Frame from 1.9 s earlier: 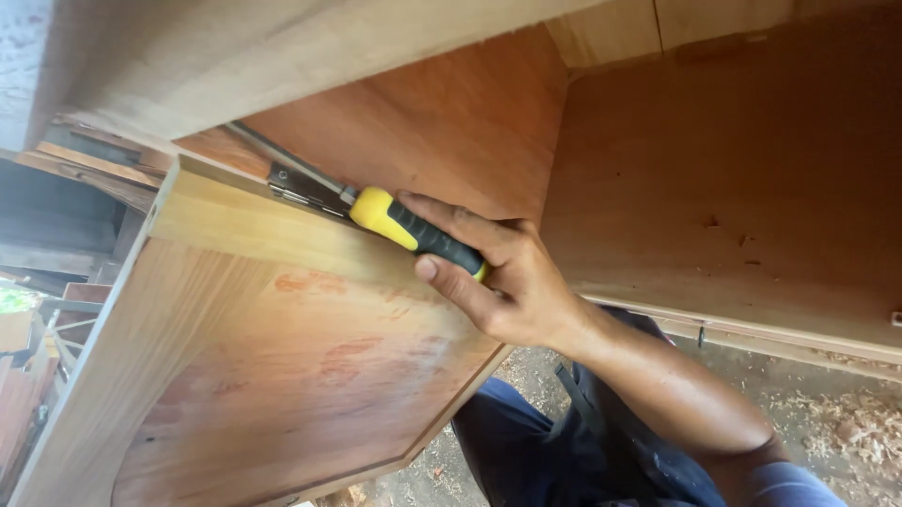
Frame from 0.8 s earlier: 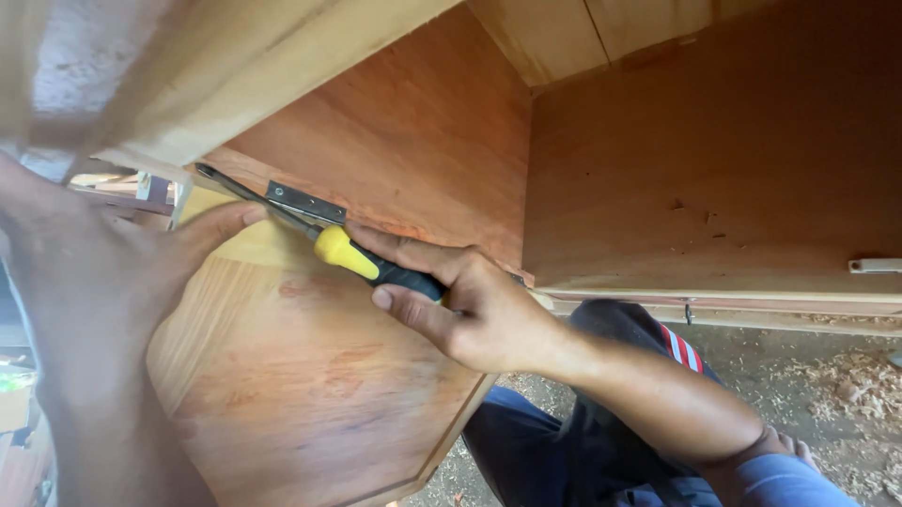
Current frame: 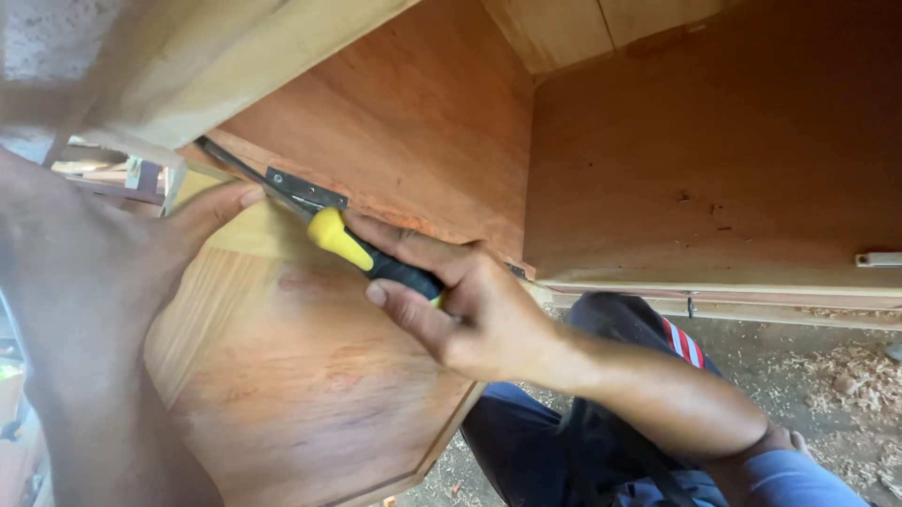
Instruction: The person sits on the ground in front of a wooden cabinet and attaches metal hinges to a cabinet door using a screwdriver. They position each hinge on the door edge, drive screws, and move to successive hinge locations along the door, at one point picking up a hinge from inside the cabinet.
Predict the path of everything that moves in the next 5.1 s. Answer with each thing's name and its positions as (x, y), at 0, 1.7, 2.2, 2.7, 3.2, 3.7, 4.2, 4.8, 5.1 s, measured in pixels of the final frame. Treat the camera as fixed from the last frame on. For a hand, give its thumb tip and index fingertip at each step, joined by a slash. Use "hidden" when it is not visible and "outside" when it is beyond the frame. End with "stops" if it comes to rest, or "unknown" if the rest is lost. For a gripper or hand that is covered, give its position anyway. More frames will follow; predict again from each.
yellow and black screwdriver: (331, 231) (329, 223) (472, 237) (665, 277) (590, 275) (589, 270) (585, 264) (583, 276) (580, 271)
left hand: (232, 206)/(50, 164) (232, 189)/(118, 164) unknown
right hand: (378, 298)/(357, 212) (375, 278)/(353, 198) (501, 281)/(505, 235) (689, 308)/(693, 273) (624, 303)/(619, 269) (624, 295)/(615, 263) (633, 292)/(608, 262) (617, 286)/(625, 271) (611, 287)/(623, 284)

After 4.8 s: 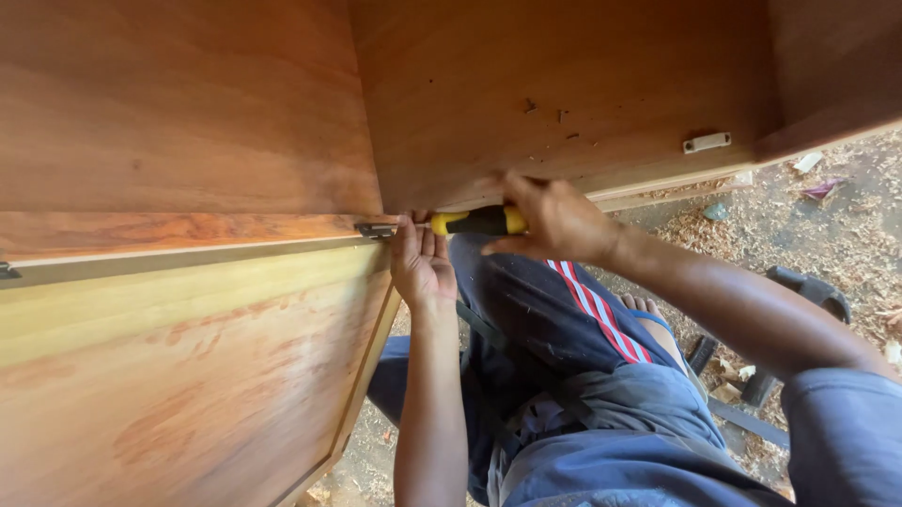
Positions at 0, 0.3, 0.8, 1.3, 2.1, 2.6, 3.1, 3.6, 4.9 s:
yellow and black screwdriver: (445, 224) (444, 214) (456, 214) (459, 204) (453, 209) (430, 215) (444, 219) (441, 231) (433, 231)
left hand: (400, 221)/(407, 211) (398, 222)/(404, 205) (392, 222)/(400, 206) (392, 208)/(404, 197) (396, 211)/(406, 196) (383, 210)/(391, 201) (400, 207)/(406, 197) (395, 220)/(401, 204) (385, 248)/(395, 235)
right hand: (482, 228)/(489, 205) (480, 225)/(494, 216) (500, 224)/(479, 202) (491, 236)/(474, 187) (491, 236)/(478, 196) (464, 236)/(445, 194) (471, 224)/(458, 196) (468, 247)/(458, 210) (465, 250)/(455, 214)

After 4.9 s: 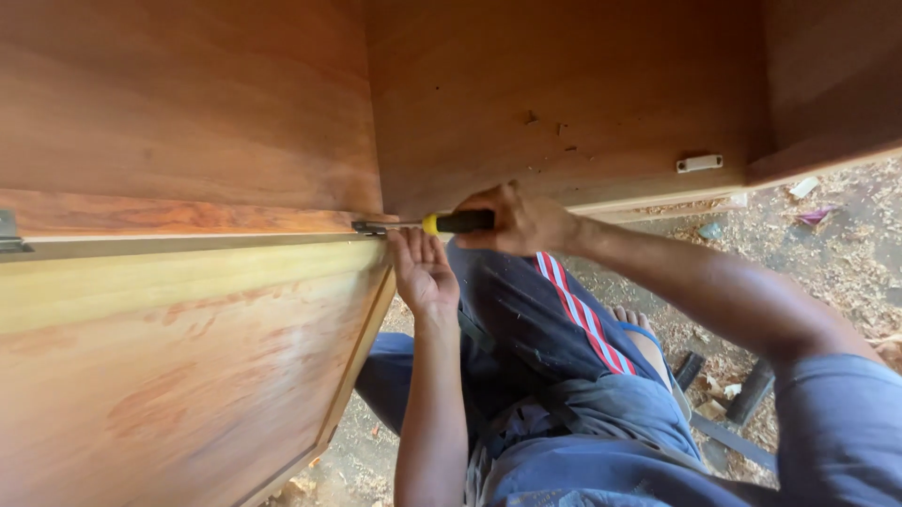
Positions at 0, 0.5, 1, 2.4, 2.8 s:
left hand: (389, 243)/(400, 231) (378, 308)/(382, 287) stops
right hand: (465, 244)/(457, 209) (475, 243)/(454, 197) (473, 259)/(441, 222) (463, 246)/(451, 209) (459, 243)/(444, 201)

